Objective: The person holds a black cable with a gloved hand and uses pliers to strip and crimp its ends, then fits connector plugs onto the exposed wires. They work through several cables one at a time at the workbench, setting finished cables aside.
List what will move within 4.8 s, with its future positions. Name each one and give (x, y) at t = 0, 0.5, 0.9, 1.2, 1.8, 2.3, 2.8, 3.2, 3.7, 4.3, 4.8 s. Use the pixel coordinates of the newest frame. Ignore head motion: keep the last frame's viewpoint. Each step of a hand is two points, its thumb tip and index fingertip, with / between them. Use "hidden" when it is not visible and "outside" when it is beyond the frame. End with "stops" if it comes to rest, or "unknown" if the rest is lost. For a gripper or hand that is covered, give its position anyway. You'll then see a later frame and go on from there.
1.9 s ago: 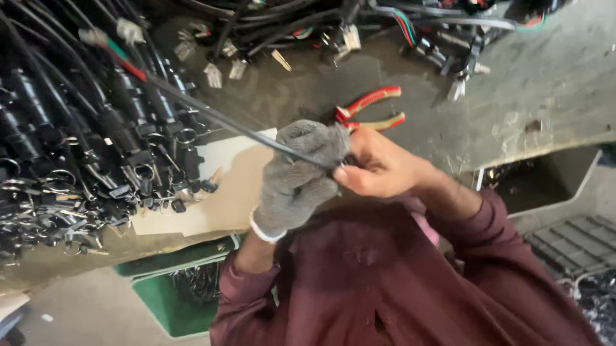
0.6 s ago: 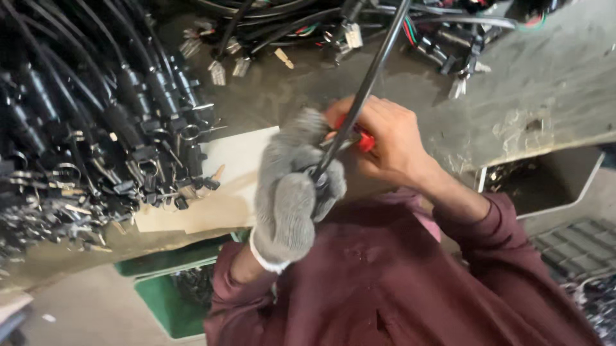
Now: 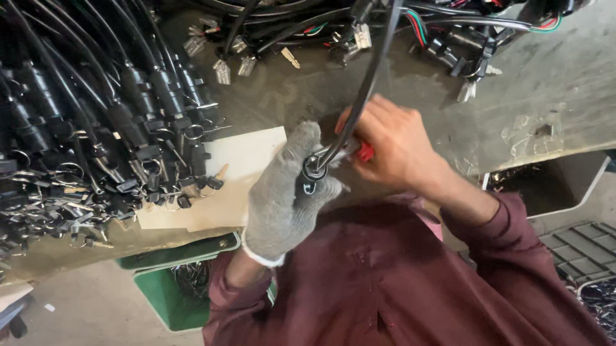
red and yellow needle-nose pliers: (361, 150) (361, 150) (357, 149) (362, 169) (345, 146) (356, 132) stops
black cable with key switch: (358, 108) (356, 105) (357, 99) (405, 155) (331, 123) hidden hidden hidden hidden hidden hidden
black cable with key switch: hidden hidden hidden hidden hidden hidden hidden (335, 104) (341, 129) (303, 190) (380, 196)
left hand: (337, 184)/(308, 126) (327, 166)/(304, 133) (329, 165)/(307, 121) (349, 226)/(351, 159) (308, 174)/(271, 124) (261, 150)/(201, 109) (274, 157)/(237, 131) (313, 209)/(305, 184) (344, 175)/(346, 154) (305, 189)/(316, 161) (397, 234)/(377, 190)
right hand: (344, 155)/(348, 127) (360, 154)/(365, 136) (334, 156)/(353, 139) (323, 168)/(350, 152) (334, 152)/(350, 117) unknown

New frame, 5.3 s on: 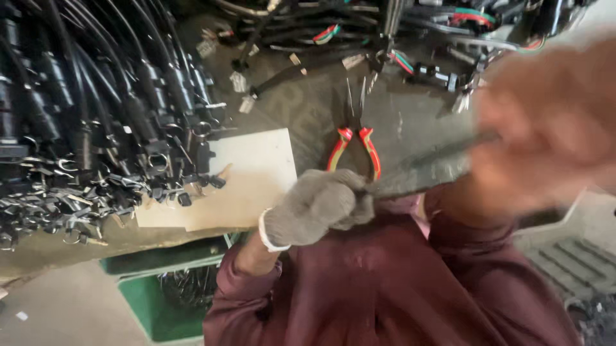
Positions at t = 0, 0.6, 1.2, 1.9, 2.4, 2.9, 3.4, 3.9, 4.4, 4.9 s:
red and yellow needle-nose pliers: (355, 137) (355, 137) (355, 137) (355, 137) (355, 137) (355, 137) (372, 138) (368, 157) (367, 156) (361, 154)
black cable with key switch: (424, 161) (260, 179) (255, 155) (260, 179) (265, 217) (241, 117) (322, 104) (384, 124) (373, 110) (365, 109)
left hand: (364, 201)/(379, 194) (333, 179)/(315, 153) (343, 170)/(326, 142) (350, 179)/(349, 150) (340, 214)/(344, 189) (275, 156)/(295, 131) (320, 168)/(319, 149) (355, 214)/(334, 146) (344, 194)/(328, 126) (339, 185)/(320, 138)
right hand: (559, 60)/(521, 52) (369, 165)/(352, 138) (343, 171)/(343, 132) (341, 170)/(332, 163) (342, 211)/(326, 204) (320, 189)/(321, 144) (365, 156)/(386, 120) (357, 154)/(347, 130) (344, 156)/(356, 134) (343, 158)/(352, 138)

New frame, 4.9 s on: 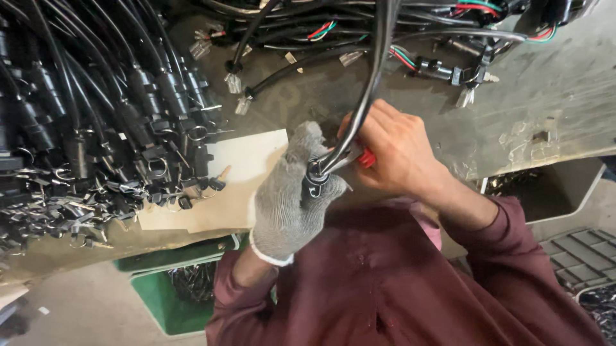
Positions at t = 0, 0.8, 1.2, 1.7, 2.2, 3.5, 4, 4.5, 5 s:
red and yellow needle-nose pliers: (360, 154) (354, 167) (361, 171) (346, 137) (366, 116) stops
black cable with key switch: (364, 106) (371, 107) (415, 157) (227, 127) (185, 136) stops
black cable with key switch: hidden hidden hidden hidden hidden (248, 188) (436, 195) (309, 148) (250, 174)
left hand: (339, 185)/(317, 138) (320, 168)/(299, 138) (346, 228)/(346, 159) (260, 175)/(226, 154) (335, 148)/(284, 95) (304, 189)/(300, 153) (433, 224)/(419, 183) (335, 164)/(335, 147) (339, 166)/(323, 150)
right hand: (344, 156)/(353, 136) (340, 171)/(349, 141) (337, 177)/(349, 156) (331, 155)/(354, 107) (377, 24)/(395, 40) (329, 199)/(348, 164) outside/(555, 223) (353, 146)/(332, 125) (355, 159)/(344, 129)

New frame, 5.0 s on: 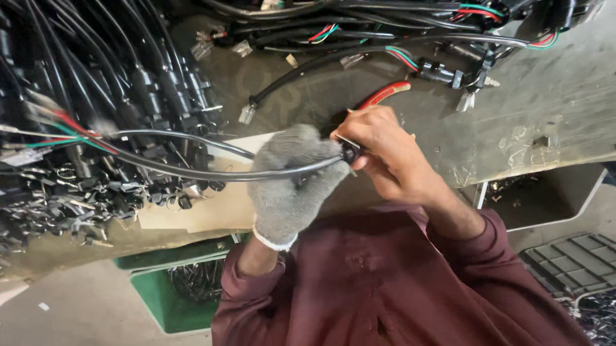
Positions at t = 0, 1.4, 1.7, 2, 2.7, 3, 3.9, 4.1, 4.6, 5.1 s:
red and yellow needle-nose pliers: (371, 108) (371, 108) (371, 108) (371, 108) (371, 108) (358, 129) (363, 150) (358, 155) (368, 158) (363, 158)
black cable with key switch: (250, 176) (252, 156) (257, 167) (266, 168) (276, 81) (249, 92) (369, 113) (346, 113) (364, 113) (372, 107)
left hand: (339, 169)/(324, 152) (336, 171)/(321, 144) (347, 168)/(332, 134) (352, 188)/(353, 147) (318, 155)/(326, 127) (303, 163)/(309, 143) (347, 196)/(321, 131) (340, 180)/(309, 139) (330, 170)/(306, 143) (335, 172)/(320, 129)
right hand: (356, 161)/(345, 132) (350, 166)/(340, 137) (349, 171)/(338, 162) (347, 181)/(333, 170) (320, 205)/(328, 138) (349, 153)/(366, 101) (348, 153)/(357, 131) (351, 162)/(356, 132) (365, 155)/(374, 143) (344, 157)/(362, 142)

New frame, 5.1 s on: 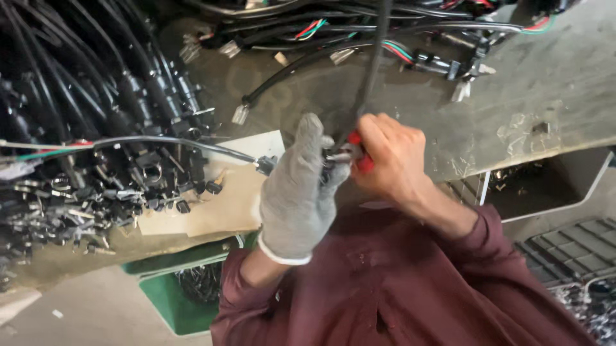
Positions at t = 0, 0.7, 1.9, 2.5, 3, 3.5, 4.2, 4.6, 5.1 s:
red and yellow needle-nose pliers: (358, 153) (358, 149) (367, 109) stops
black cable with key switch: (183, 141) (183, 141) (44, 194) (63, 208) stops
black cable with key switch: (362, 101) (356, 99) (172, 33) stops
black cable with key switch: hidden hidden hidden (397, 63) (317, 267) (317, 181) (423, 134) (268, 161) (238, 169)
left hand: (330, 168)/(311, 126) (338, 170)/(316, 119) (131, 192)/(128, 196) (344, 156)/(329, 117) (345, 183)/(362, 172) (337, 220)/(334, 190) (370, 184)/(377, 184) (320, 157)/(310, 138) (344, 170)/(319, 153)
right hand: (339, 153)/(356, 137) (347, 157)/(356, 134) (365, 38)/(384, 1) (386, 62)/(367, 73) (320, 260)/(307, 243) (366, 233)/(376, 161) (598, 18)/(551, 50) (338, 159)/(343, 124) (348, 158)/(335, 136)

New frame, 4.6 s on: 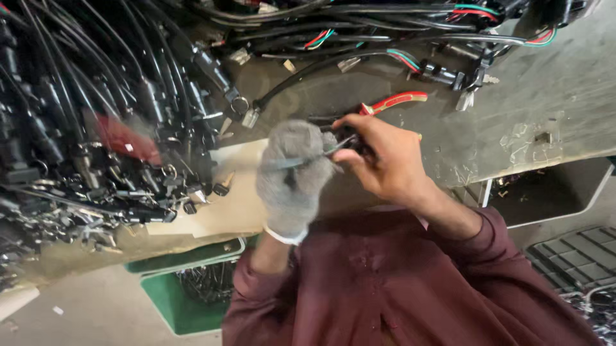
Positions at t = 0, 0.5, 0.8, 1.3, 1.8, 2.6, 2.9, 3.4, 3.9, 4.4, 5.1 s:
red and yellow needle-nose pliers: (372, 111) (372, 111) (372, 111) (372, 111) (372, 111) (370, 118) (418, 126) (350, 156) (358, 163) (354, 166) (329, 143)
black cable with key switch: (274, 165) (246, 173) (252, 147) (302, 100) (283, 119) (276, 96) (367, 112) (379, 137) (361, 116) (357, 123) (279, 110)
left hand: (325, 163)/(316, 144) (347, 175)/(324, 159) (345, 173)/(328, 155) (344, 165)/(325, 131) (355, 202)/(361, 169) (285, 156)/(295, 139) (315, 182)/(331, 160) (329, 181)/(310, 129) (334, 183)/(296, 151) (334, 186)/(308, 146) (274, 182)/(244, 150)
right hand: (342, 164)/(348, 131) (351, 164)/(340, 143) (348, 172)/(341, 144) (349, 158)/(341, 149) (351, 194)/(339, 191) (359, 145)/(380, 97) (354, 151)/(360, 125) (318, 151)/(352, 137) (350, 161)/(360, 146) (341, 170)/(352, 150) (322, 154)/(327, 126)

